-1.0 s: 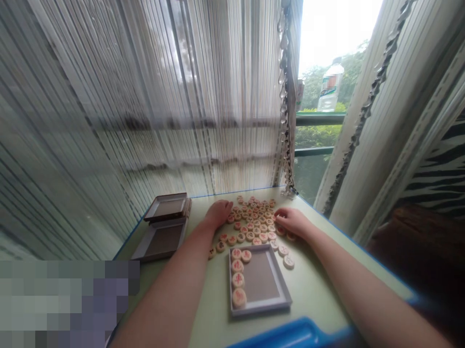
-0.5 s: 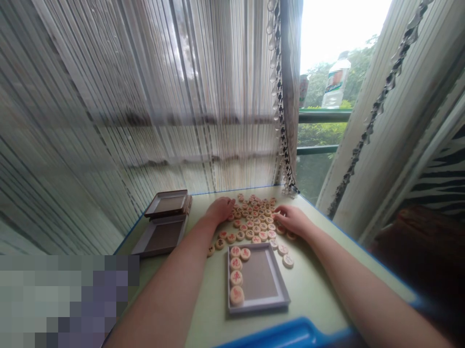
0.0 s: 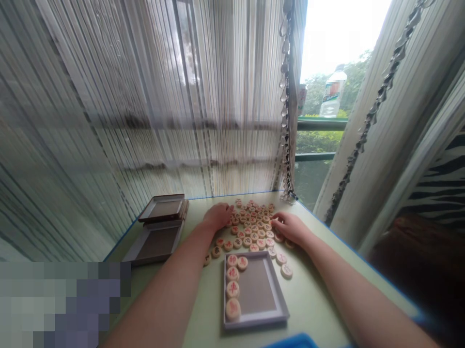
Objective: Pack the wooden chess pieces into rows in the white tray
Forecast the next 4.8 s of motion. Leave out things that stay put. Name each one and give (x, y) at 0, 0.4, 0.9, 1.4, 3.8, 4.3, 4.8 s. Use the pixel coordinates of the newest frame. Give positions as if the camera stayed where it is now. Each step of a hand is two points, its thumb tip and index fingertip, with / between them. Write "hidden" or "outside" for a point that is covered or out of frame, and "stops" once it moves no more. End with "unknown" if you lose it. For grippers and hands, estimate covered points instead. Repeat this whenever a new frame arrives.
right hand: (273, 221)/(272, 220) (277, 217)/(276, 219) (278, 212)/(281, 219) (263, 209)/(276, 210) unknown

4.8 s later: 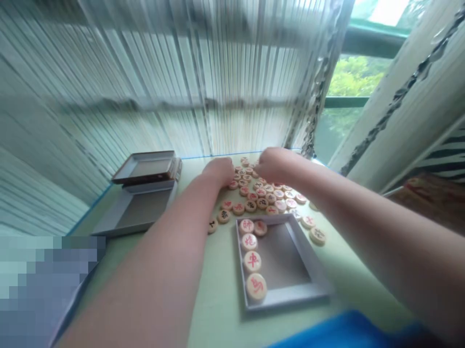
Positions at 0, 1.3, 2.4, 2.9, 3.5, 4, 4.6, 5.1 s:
left hand: (232, 169)/(230, 170) (223, 165)/(226, 165) (246, 169)/(243, 165) (242, 170)/(246, 169) (229, 164)/(238, 159) (224, 137)/(235, 138) (227, 193)/(233, 194) (230, 197)/(234, 200)
right hand: (257, 167)/(262, 169) (276, 173)/(273, 167) (285, 173)/(281, 172) (276, 183)/(271, 180) (272, 185)/(264, 189) (266, 184)/(262, 186) (268, 187)/(262, 185) (261, 183)/(262, 182)

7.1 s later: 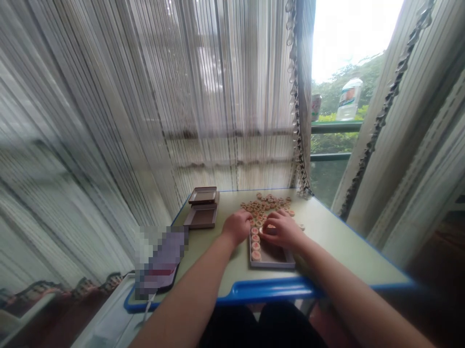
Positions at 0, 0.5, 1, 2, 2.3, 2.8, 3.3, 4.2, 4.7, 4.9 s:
left hand: (246, 220)/(253, 221) (247, 222)/(252, 223) (249, 224)/(252, 227) (239, 223)/(246, 209) (239, 221)/(240, 208) (242, 222)/(245, 218) (241, 222)/(247, 221) (246, 224)/(252, 226) stops
right hand: (261, 234)/(264, 232) (261, 234)/(262, 232) (272, 227)/(270, 230) (276, 222)/(278, 221) (280, 223)/(279, 218) (283, 224)/(281, 219) (276, 239)/(277, 236) (278, 229)/(274, 228) (274, 240)/(271, 234) (273, 242)/(271, 240)

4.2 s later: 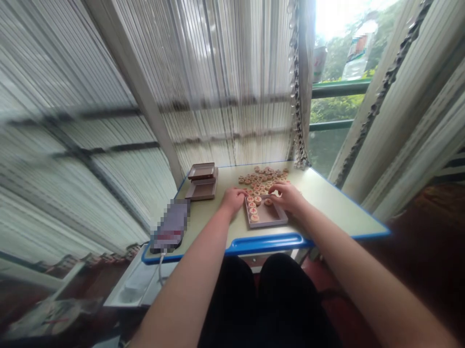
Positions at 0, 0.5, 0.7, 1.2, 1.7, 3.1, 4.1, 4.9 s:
round wooden chess piece with red character: (268, 202) (265, 205) (264, 207) (261, 208) stops
left hand: (242, 194)/(248, 196) (241, 195)/(248, 196) (241, 195)/(248, 196) (240, 196)/(248, 197) (240, 197)/(248, 197) (240, 195)/(247, 197) (235, 199)/(235, 193) (238, 195)/(240, 195)
right hand: (272, 196)/(269, 196) (268, 206)/(266, 201) (267, 208)/(266, 206) (266, 210)/(266, 209) (262, 209)/(264, 209) (267, 203)/(268, 207) (284, 190)/(285, 187) (280, 189)/(285, 184)

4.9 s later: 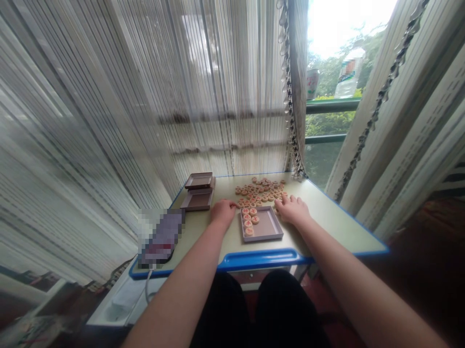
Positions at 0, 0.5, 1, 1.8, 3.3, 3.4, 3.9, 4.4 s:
left hand: (234, 206)/(236, 206) (231, 205)/(232, 206) (229, 205)/(228, 204) (227, 190)/(228, 189) (236, 179)/(239, 181) stops
right hand: (276, 201)/(282, 196) (271, 196)/(277, 193) (271, 197)/(273, 193) (275, 191)/(275, 191) (287, 195)/(286, 192) (288, 195)/(286, 192) (281, 193)/(282, 197) (276, 200)/(282, 202)

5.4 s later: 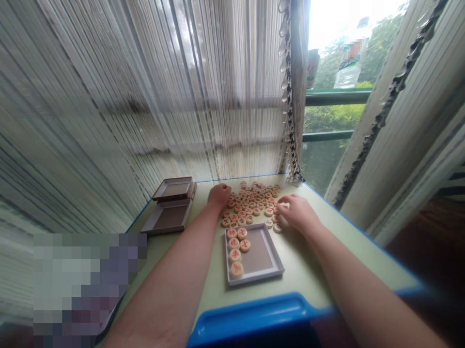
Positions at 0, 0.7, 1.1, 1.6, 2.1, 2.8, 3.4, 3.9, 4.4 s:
left hand: (228, 188)/(230, 191) (228, 188)/(230, 191) (229, 188)/(230, 191) (229, 188)/(231, 190) (232, 190)/(234, 191) (250, 195)/(252, 197) (234, 190)/(241, 187) (250, 198)/(251, 201) (254, 199)/(252, 197)
right hand: (280, 205)/(279, 205) (279, 208)/(279, 210) (283, 207)/(280, 206) (284, 208)/(280, 207) (271, 204)/(267, 203) (267, 213)/(266, 213) (268, 212)/(268, 212) (281, 206)/(274, 205) (278, 208)/(271, 209)

